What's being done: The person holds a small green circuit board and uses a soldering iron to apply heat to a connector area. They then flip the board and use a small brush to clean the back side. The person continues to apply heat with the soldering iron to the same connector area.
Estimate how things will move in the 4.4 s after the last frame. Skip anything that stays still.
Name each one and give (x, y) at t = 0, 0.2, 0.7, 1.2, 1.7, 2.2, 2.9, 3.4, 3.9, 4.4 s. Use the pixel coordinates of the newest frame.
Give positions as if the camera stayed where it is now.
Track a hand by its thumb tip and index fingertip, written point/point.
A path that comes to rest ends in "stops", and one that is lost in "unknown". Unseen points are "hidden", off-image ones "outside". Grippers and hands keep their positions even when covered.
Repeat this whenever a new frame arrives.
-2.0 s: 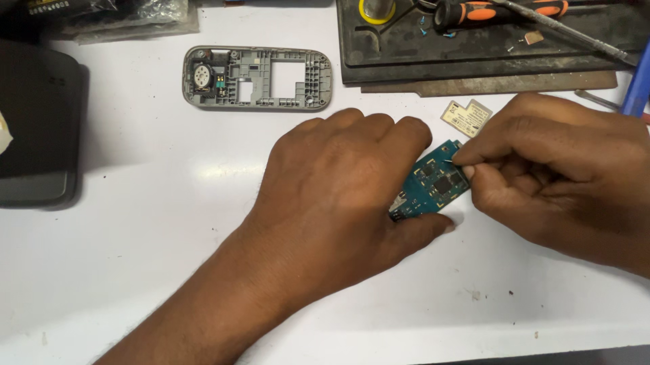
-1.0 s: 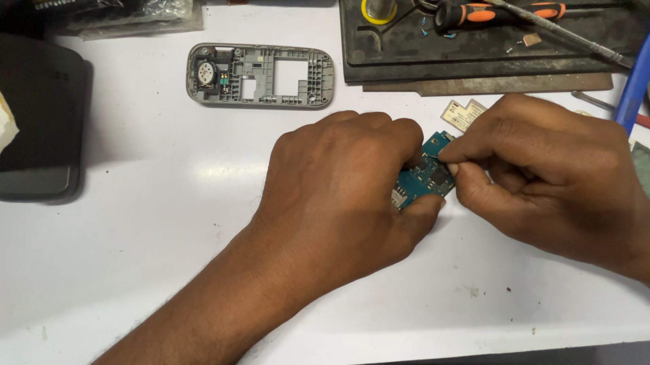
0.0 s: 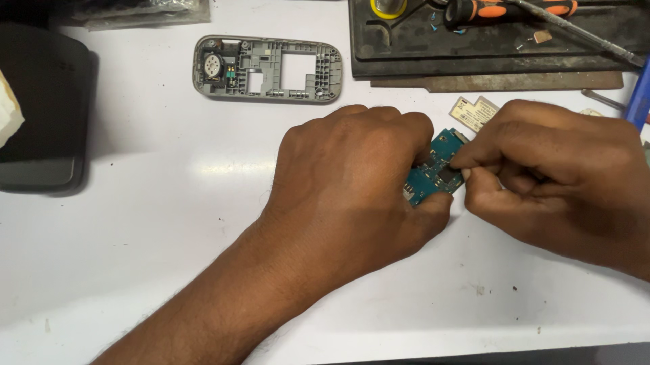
green phone circuit board: (432, 172) (432, 172) (420, 165) stops
thin metal needle tool: (450, 167) (458, 163) (463, 144) (445, 148) (453, 171) (447, 181) (447, 179) (452, 175) (455, 173) (459, 170)
left hand: (436, 198)/(404, 183) (435, 197)/(405, 176) (438, 188)/(415, 122) (430, 200)/(408, 160) (424, 198)/(420, 143) (427, 197)/(414, 142) (425, 197)/(413, 145) stops
right hand: (474, 171)/(467, 162) (476, 163)/(467, 152) (489, 154)/(480, 143) (474, 161)/(465, 148) (470, 179)/(463, 168) (468, 196)/(456, 179) (470, 192)/(462, 179) (476, 183)/(466, 172) (478, 181)/(468, 173) (484, 175)/(474, 166)

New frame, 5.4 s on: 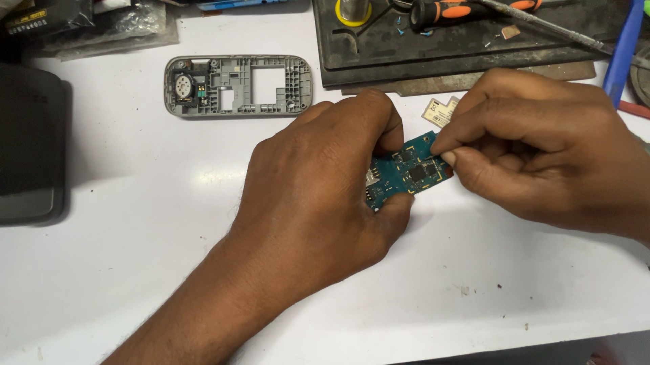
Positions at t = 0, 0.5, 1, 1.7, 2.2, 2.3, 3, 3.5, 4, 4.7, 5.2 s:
thin metal needle tool: (433, 157) (431, 156) (439, 152) (445, 148) (450, 141) (444, 144) (428, 153) (428, 163) (432, 181) (428, 179) (435, 162)
left hand: (400, 194)/(389, 154) (400, 195)/(389, 156) (404, 197)/(390, 156) (411, 203)/(392, 117) (412, 203)/(391, 141) (408, 202)/(387, 159) (406, 199)/(390, 160) (398, 200)/(391, 158) (393, 207)/(395, 170) (394, 208)/(396, 172) (392, 203)/(395, 169)
right hand: (454, 163)/(447, 155) (453, 162)/(448, 153) (460, 156)/(450, 145) (467, 144)/(470, 147) (467, 139)/(477, 134) (459, 143)/(463, 136) (444, 159)/(441, 144) (440, 167)/(444, 156) (455, 187)/(444, 180) (453, 189)/(441, 179) (454, 161)/(452, 153)

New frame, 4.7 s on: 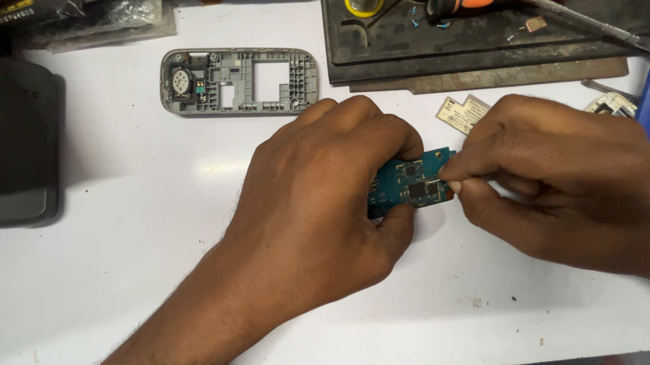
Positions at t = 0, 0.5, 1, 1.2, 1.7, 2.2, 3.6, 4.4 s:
thin metal needle tool: (439, 180) (447, 162) (487, 145) (455, 153) (458, 159) (452, 149) (446, 152) (450, 145)
left hand: (402, 211)/(406, 174) (401, 206)/(405, 171) (399, 206)/(399, 165) (396, 205)/(400, 167) (397, 206)/(400, 162) (396, 206)/(403, 165) (398, 207)/(408, 166) (399, 209)/(409, 163)
right hand: (465, 192)/(453, 181) (467, 162)/(465, 154) (505, 135)/(510, 147) (479, 156)/(480, 151) (476, 157)/(478, 154) (472, 152)/(467, 149) (470, 153)/(470, 145) (473, 147)/(473, 137)

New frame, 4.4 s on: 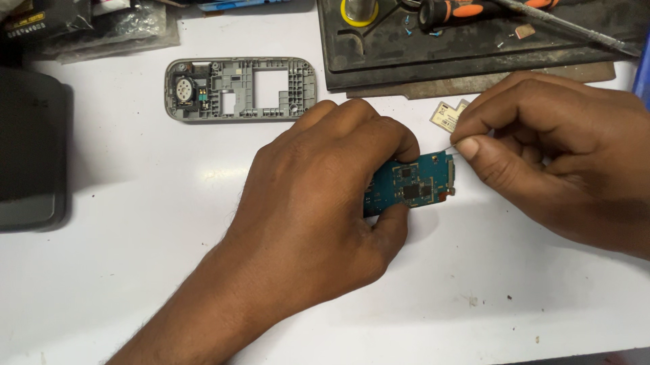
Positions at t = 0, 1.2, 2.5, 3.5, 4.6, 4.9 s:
green phone circuit board: (394, 185) (392, 188) (381, 138) (382, 141) (377, 118) (375, 126)
thin metal needle tool: (447, 149) (464, 149) (456, 140) (444, 138) hidden hidden
left hand: (397, 212)/(406, 167) (399, 212)/(399, 169) (354, 106)/(392, 102) (394, 180)/(402, 63) (368, 150)/(372, 37) (367, 159)/(370, 30)
right hand: (469, 150)/(469, 141) (488, 139)/(488, 150) (476, 144)/(483, 145) (460, 116)/(470, 133) (447, 70)/(445, 67) (459, 78)/(464, 102)

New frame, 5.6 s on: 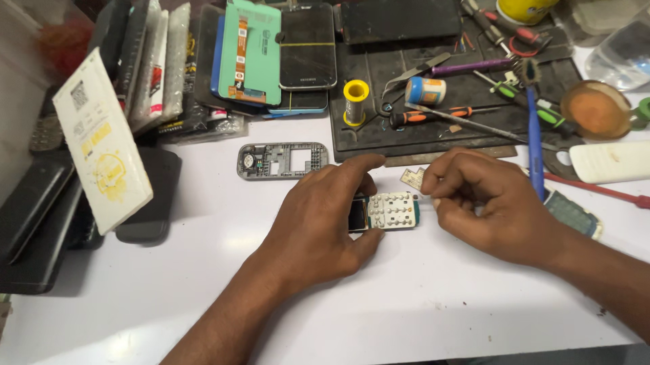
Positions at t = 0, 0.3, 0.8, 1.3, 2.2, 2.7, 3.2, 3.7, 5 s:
green phone circuit board: (378, 212) (384, 219) (388, 225) (391, 227) (391, 228) (391, 228) (392, 228) (387, 221) (380, 212)
thin metal needle tool: (426, 201) (446, 200) (439, 207) (433, 214) (429, 218) (447, 219) (444, 224) (445, 221) hidden
left hand: (378, 232)/(380, 159) (384, 239)/(387, 167) (385, 248)/(394, 180) (387, 250)/(396, 184) (387, 252)/(397, 189) (391, 252)/(399, 185) (391, 252)/(400, 187) (387, 243)/(390, 176) (363, 226)/(361, 178)
right hand: (442, 208)/(448, 201) (460, 207)/(462, 198) (451, 209)/(443, 194) (450, 211)/(443, 200) (448, 217)/(443, 207) (466, 207)/(475, 223) (461, 225)/(467, 227) (460, 227)/(475, 231) (464, 192)/(461, 183)

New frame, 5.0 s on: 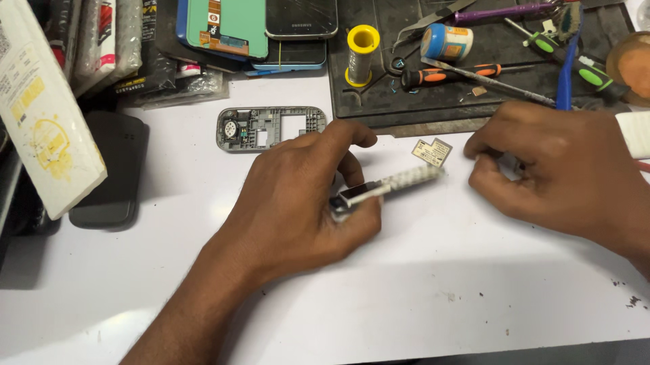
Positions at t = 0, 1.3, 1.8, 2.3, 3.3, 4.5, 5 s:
green phone circuit board: (386, 187) (375, 202) (376, 206) (391, 213) (392, 211) outside (572, 280)
small metal shield plate with label: (432, 152) (439, 174) (447, 176) (446, 205) (387, 169) stops
left hand: (366, 203)/(364, 146) (360, 230)/(376, 152) (366, 231)/(383, 154) (390, 238)/(404, 158) (394, 233)/(378, 164) (645, 304)/(636, 266) (567, 311)/(546, 238)
right hand: (480, 163)/(476, 153) (470, 199)/(433, 160) (456, 200)/(440, 161) (452, 235)/(446, 182) (478, 239)/(475, 171) outside unknown

